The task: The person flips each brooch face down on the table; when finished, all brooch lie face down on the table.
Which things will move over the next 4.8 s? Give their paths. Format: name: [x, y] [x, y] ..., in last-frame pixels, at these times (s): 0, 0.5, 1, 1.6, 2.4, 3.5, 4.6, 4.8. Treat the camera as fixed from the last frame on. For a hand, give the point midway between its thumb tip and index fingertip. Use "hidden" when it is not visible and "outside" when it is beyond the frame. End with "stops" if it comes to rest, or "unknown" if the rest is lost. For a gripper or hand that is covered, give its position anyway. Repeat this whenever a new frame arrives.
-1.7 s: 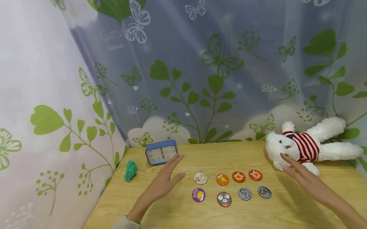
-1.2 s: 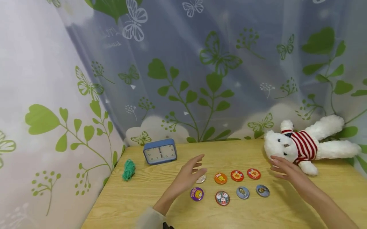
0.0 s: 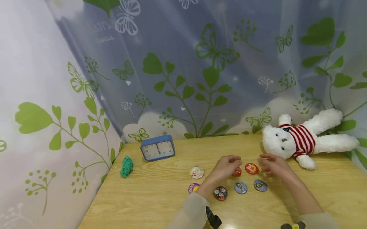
left hand: [239, 158] [244, 161] [246, 163] [249, 163] [247, 162] [248, 161] [248, 163] [248, 165]
right hand: [256, 154] [255, 158] [254, 160] [254, 163] [255, 163] [254, 161] [258, 163] [258, 164]

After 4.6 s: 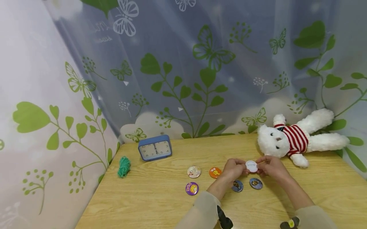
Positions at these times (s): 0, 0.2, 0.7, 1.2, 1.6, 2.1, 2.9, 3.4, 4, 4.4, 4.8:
left hand: [244, 162] [244, 163] [246, 165] [247, 165] [247, 164] [244, 164] [247, 173] [251, 176] [254, 177] [255, 177] [256, 175]
right hand: [253, 162] [253, 163] [253, 162] [253, 160] [254, 160] [258, 162] [262, 172] [260, 173] [259, 175] stops

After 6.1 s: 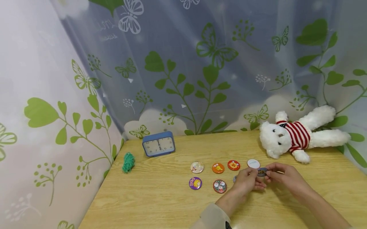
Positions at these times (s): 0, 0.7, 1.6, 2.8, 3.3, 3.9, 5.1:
blue round brooch: [263, 172] [264, 175] [264, 180] [262, 179] stops
left hand: [255, 168] [257, 169] [258, 175] [259, 177] [259, 177] [253, 171] [226, 160]
right hand: [261, 169] [262, 171] [264, 174] [262, 171] [262, 171] [259, 165] [240, 160]

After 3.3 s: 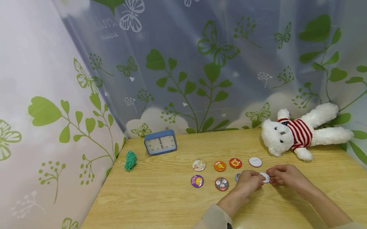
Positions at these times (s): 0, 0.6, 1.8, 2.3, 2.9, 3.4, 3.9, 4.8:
left hand: [261, 174] [255, 169] [227, 158] [232, 158] [233, 157] [233, 157] [231, 157] [230, 156]
right hand: [264, 169] [261, 163] [242, 158] [240, 158] [239, 157] [238, 159] [240, 160] [237, 159]

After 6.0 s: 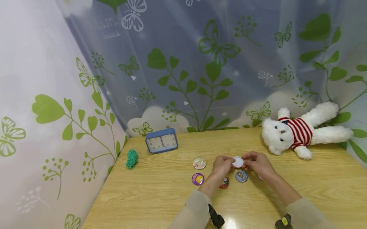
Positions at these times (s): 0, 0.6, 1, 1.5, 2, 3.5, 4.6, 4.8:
left hand: [233, 158] [234, 158] [233, 160] [233, 160] [234, 160] [234, 168] [237, 169] [238, 170]
right hand: [240, 157] [240, 156] [241, 157] [242, 157] [242, 157] [249, 166] [245, 170] [245, 170]

